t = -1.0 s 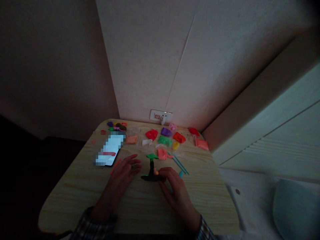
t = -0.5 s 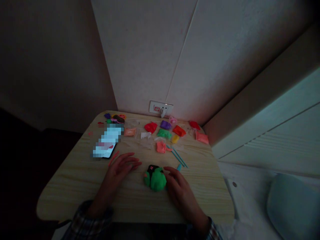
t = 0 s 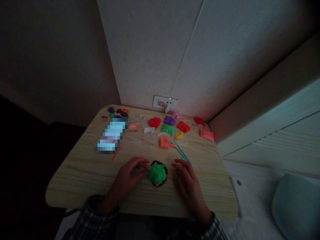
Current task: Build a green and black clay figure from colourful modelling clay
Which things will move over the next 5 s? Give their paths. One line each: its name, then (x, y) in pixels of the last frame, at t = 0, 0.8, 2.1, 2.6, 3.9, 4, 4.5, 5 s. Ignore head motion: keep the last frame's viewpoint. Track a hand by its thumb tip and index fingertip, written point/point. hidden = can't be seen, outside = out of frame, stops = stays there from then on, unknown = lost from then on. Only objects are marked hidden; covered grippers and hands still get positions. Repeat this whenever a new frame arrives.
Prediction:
green and black clay tree figure: (158, 173) (158, 173) (158, 173) (158, 173) (155, 172) (155, 171) (150, 151) (148, 152)
left hand: (147, 171)/(148, 163) (148, 176)/(149, 173) (146, 184)/(152, 175) (144, 188)/(151, 179) (133, 181)/(140, 166) (131, 178)/(136, 163) (119, 105)/(122, 97) (97, 44)/(108, 42)
right hand: (179, 175)/(172, 165) (179, 175)/(172, 168) (180, 175)/(173, 170) (181, 174)/(175, 170) (159, 178)/(158, 165) (157, 177)/(156, 167) (152, 157)/(150, 148) (185, 125)/(182, 122)

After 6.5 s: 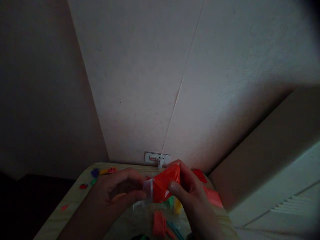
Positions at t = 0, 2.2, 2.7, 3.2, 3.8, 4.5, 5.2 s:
plastic bag of orange-red clay: (163, 183) hidden hidden (110, 202) (137, 183) (148, 191) (145, 191)
teal spoon-tipped sculpting tool: outside outside (182, 234) (186, 230) (181, 196) (174, 194) (171, 199)
right hand: (167, 183)/(167, 177) outside outside (197, 235)/(193, 239) (186, 204)/(185, 203) (189, 200)/(175, 198) (190, 205)/(172, 206)

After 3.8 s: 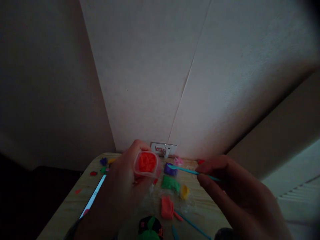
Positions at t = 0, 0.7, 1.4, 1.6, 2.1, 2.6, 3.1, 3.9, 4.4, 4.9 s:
plastic bag of orange-red clay: (147, 165) (159, 169) (156, 169) (158, 170) (156, 171) (159, 176) (162, 187) (150, 177) (131, 172) (127, 173)
teal spoon-tipped sculpting tool: (193, 172) (185, 170) (183, 174) (182, 176) (177, 177) (175, 181) (179, 192) (190, 178) (179, 176) (176, 176)
small bit of orange-red clay: hidden hidden hidden hidden hidden hidden hidden (173, 176) (156, 171) (154, 172)
left hand: (152, 166)/(149, 165) (163, 173)/(169, 158) (166, 177)/(168, 158) (164, 174)/(172, 161) (160, 173)/(170, 165) (163, 174)/(166, 177) (171, 192)/(174, 186) (167, 183)/(165, 171) (157, 171)/(153, 154) (148, 170)/(154, 160)
right hand: (198, 179)/(197, 179) (201, 175)/(186, 174) (202, 179)/(184, 181) (202, 180)/(184, 182) (194, 182)/(181, 190) (191, 183)/(181, 194) (192, 191)/(178, 187) (192, 173)/(189, 189) (189, 172)/(178, 191) (185, 179)/(176, 192)

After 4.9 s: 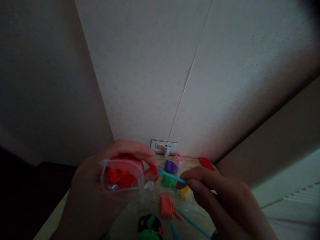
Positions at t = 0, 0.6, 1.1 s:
plastic bag of orange-red clay: (122, 175) (109, 177) (125, 171)
teal spoon-tipped sculpting tool: (177, 178) (182, 171) (195, 165)
left hand: (145, 170)/(152, 161) (148, 171)/(146, 173) (153, 172)/(147, 175)
right hand: (186, 181)/(176, 195) (196, 176)/(182, 179) (209, 171)/(195, 174)

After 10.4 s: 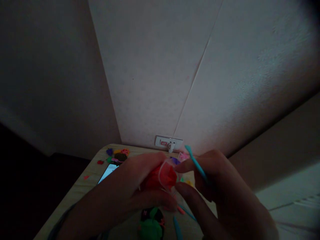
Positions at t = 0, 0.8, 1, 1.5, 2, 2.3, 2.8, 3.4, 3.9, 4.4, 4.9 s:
plastic bag of orange-red clay: (162, 177) (130, 201) (121, 208) outside outside outside outside outside outside outside outside
teal spoon-tipped sculpting tool: (197, 165) (250, 214) outside outside outside outside outside outside outside outside outside
right hand: (178, 181)/(173, 177) (216, 223)/(211, 231) outside outside outside outside outside outside outside outside outside

